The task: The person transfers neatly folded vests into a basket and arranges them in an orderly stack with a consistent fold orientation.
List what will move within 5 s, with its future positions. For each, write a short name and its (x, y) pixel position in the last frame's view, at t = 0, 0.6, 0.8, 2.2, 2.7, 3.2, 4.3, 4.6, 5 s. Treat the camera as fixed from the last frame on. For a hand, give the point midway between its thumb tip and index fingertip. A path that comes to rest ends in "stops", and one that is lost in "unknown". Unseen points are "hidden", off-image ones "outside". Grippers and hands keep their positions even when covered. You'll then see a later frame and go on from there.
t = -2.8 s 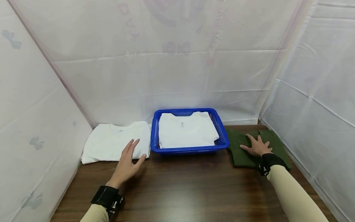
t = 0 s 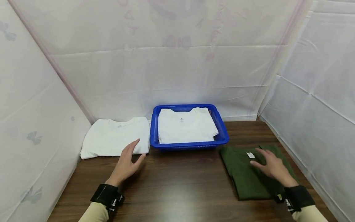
folded olive green vest: (258, 172) (257, 173) (257, 173) (234, 177) (222, 178) (211, 180) (195, 181) stops
left hand: (137, 147) (136, 148) (136, 148) (138, 151) (139, 152) (139, 153) (152, 164) (155, 163) (159, 162)
right hand: (251, 157) (264, 155) (264, 155) (243, 160) (234, 160) (224, 160) (210, 160) stops

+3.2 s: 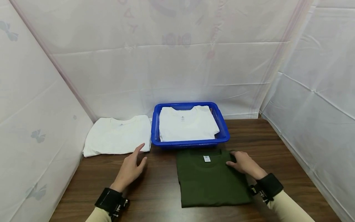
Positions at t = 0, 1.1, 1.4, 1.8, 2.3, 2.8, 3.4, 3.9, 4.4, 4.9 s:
folded olive green vest: (211, 178) (196, 179) stops
left hand: (140, 151) (153, 162) (156, 161) (160, 160) (161, 156) (165, 164) (166, 165) (166, 165) stops
right hand: (225, 159) (211, 158) (209, 158) (209, 157) (210, 157) (207, 162) (209, 163) (210, 162) (212, 162) (213, 162)

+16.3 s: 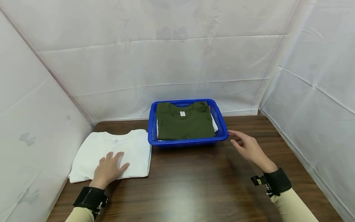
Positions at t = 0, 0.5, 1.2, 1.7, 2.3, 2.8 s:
folded white vest: (113, 155) (111, 165) (111, 175) (114, 176) (115, 177) (124, 181)
left hand: (120, 160) (120, 170) (119, 180) (94, 159) (94, 162) (102, 165)

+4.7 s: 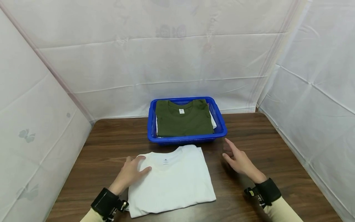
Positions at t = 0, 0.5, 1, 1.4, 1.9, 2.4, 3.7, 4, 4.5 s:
folded white vest: (170, 181) (179, 181) (188, 181) (192, 181) stops
left hand: (142, 164) (150, 162) (157, 162) (162, 162) (157, 156) (157, 160) (157, 159) (156, 156) (157, 164)
right hand: (221, 147) (222, 148) (220, 149) (215, 153) (214, 155) (215, 155) (215, 155) (217, 150) (214, 157)

